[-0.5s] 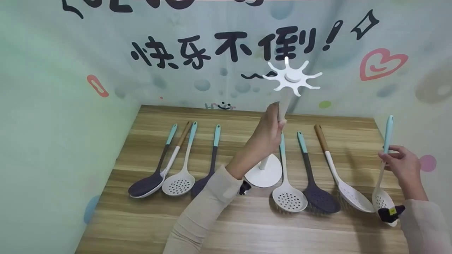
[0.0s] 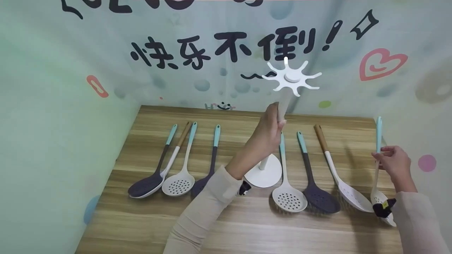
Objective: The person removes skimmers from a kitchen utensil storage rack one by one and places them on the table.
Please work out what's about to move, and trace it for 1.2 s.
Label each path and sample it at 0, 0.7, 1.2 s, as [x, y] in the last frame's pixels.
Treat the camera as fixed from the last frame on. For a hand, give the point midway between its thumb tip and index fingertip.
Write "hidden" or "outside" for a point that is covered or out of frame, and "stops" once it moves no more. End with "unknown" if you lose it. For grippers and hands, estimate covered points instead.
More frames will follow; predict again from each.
white skimmer with light blue handle: [376, 173] [368, 174] [364, 175]
right hand: [374, 146] [359, 151] [350, 153]

